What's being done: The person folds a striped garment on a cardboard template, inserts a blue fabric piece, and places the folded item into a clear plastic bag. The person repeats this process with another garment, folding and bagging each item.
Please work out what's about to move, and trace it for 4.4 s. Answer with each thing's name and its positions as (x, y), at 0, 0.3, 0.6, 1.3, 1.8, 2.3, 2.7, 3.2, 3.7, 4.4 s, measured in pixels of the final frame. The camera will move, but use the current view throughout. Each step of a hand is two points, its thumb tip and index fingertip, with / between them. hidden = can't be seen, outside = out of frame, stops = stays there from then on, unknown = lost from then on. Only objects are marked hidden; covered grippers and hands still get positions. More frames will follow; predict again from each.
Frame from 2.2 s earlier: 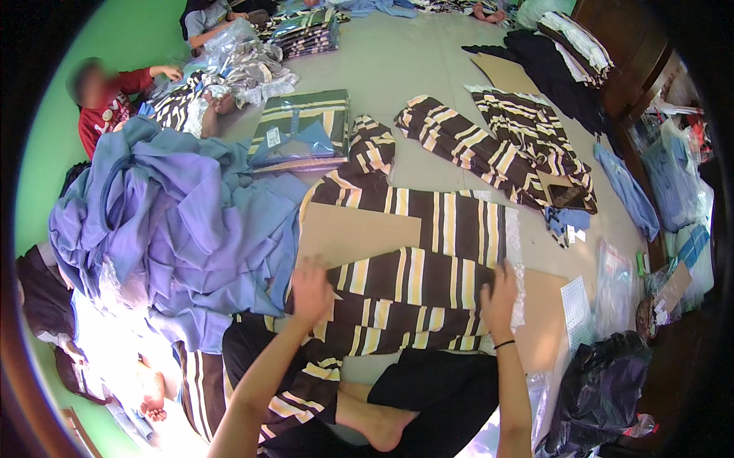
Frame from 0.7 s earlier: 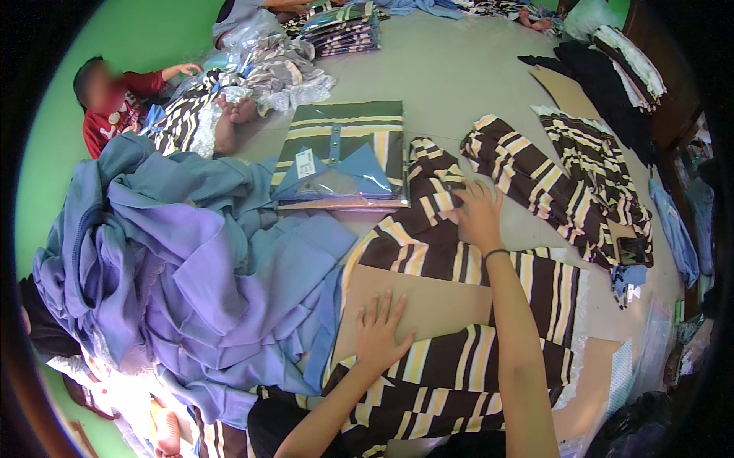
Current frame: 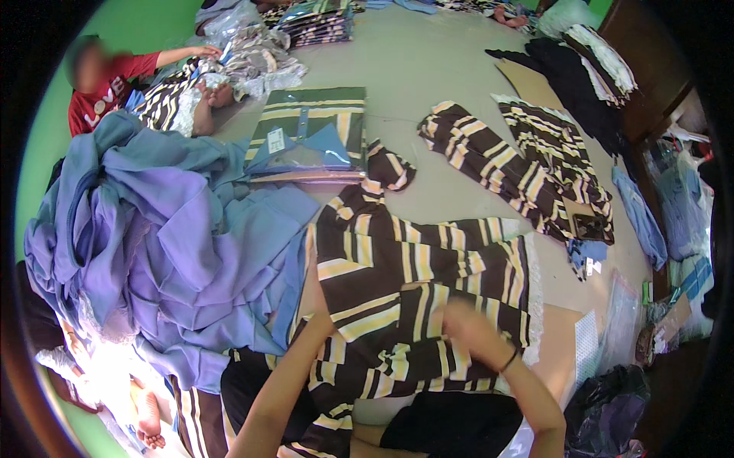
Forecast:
brown striped shirt with blue collar and lace hem: (404, 300) (411, 291) (420, 303) (414, 304) (414, 311) (402, 390) (398, 391) (394, 380) (400, 366) (407, 320)
left hand: (356, 286)/(347, 260) (322, 287)/(338, 267) (307, 291)/(327, 285) (345, 262)/(339, 234) (419, 381)/(424, 364) outside outside outside/(350, 455) outside (355, 354)/(359, 337)
right hand: (446, 330)/(436, 320) (510, 258)/(504, 245) (533, 291)/(531, 285) (528, 271)/(528, 275) (491, 350)/(494, 349) outside outside outside outside (399, 320)/(402, 309)

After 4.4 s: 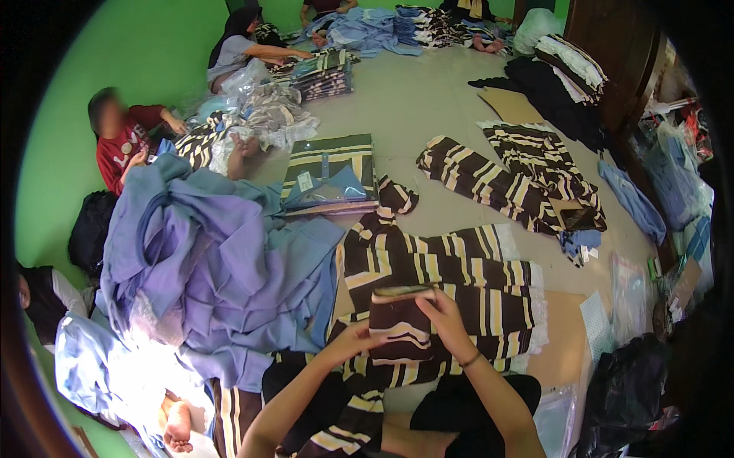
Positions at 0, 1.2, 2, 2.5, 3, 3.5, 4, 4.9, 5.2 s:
brown striped shirt with blue collar and lace hem: (422, 307) (413, 303) (432, 305) (427, 307) (377, 302) (371, 306) (389, 304) stops
left hand: (382, 340)/(384, 329) (378, 317)/(364, 300) (427, 350)/(427, 335) (520, 353)/(520, 347) (364, 354)/(365, 344) (337, 348)/(335, 342) (393, 297)/(386, 293) (373, 281)/(369, 267) (348, 270)/(348, 265)
right hand: (415, 303)/(416, 297) (395, 255)/(399, 238) (491, 275)/(495, 263) (521, 270)/(527, 264) (380, 238)/(384, 240) (370, 257)/(368, 248) (405, 315)/(408, 305) (372, 325)/(373, 319) (365, 327)/(361, 320)

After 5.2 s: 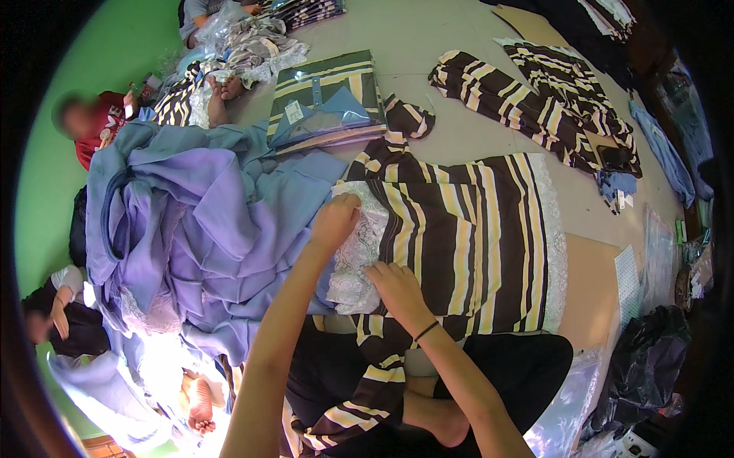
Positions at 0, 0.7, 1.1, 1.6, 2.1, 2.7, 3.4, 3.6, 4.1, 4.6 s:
brown striped shirt with blue collar and lace hem: (404, 250) (403, 250) (408, 249) (409, 250) (426, 247) (439, 270) (422, 307) (416, 328) (414, 416) (471, 327)
left hand: (355, 211)/(355, 205) (375, 238)/(388, 212) (365, 208)/(371, 195) (380, 199)/(378, 185) (374, 245)/(372, 233) (422, 320)/(415, 310) (384, 240)/(364, 225) (377, 236)/(372, 205) (346, 412)/(335, 369) outside/(302, 390)
right hand: (380, 279)/(374, 271) (370, 292)/(365, 283) (382, 329)/(374, 328) (379, 315)/(377, 321) (407, 286)/(400, 279) (422, 294)/(424, 282) (441, 339)/(435, 320) (440, 364)/(432, 338) (432, 421)/(436, 377) (472, 409)/(474, 351)

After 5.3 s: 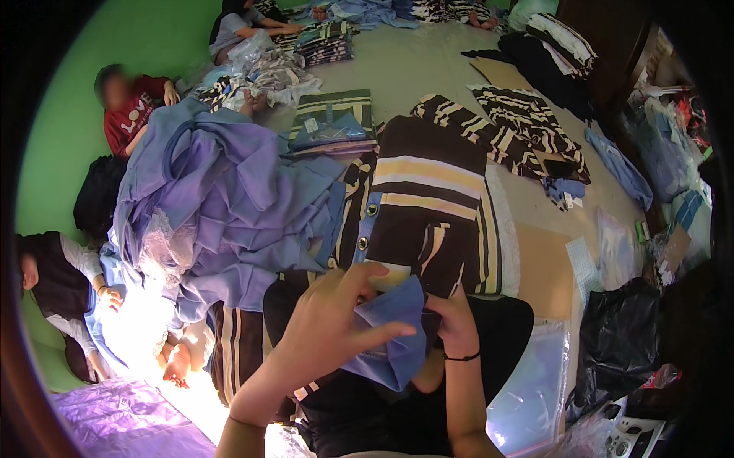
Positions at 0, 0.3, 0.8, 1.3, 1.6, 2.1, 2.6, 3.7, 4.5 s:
brown striped shirt with blue collar and lace hem: (422, 235) (414, 238) (419, 236) (438, 237) (443, 246) (450, 243) (449, 242) (422, 246) (432, 243)
brown cardboard folding template: hidden hidden hidden hidden (413, 336) (417, 337) (419, 351) (399, 372) hidden
left hand: (398, 325)/(378, 285) (399, 359)/(405, 343) (396, 302)/(383, 270) (389, 310)/(361, 297) (411, 320)/(388, 270) (400, 261)/(420, 276) (410, 301)/(417, 303) (419, 338)/(396, 291) (414, 336)/(383, 272)
right hand: (416, 298)/(421, 260) (406, 304)/(416, 265) (407, 312)/(419, 265) (434, 299)/(435, 268) (449, 302)/(438, 275) (449, 308)/(435, 271) (461, 314)/(448, 272) (431, 326)/(434, 277) (430, 323)/(427, 292)

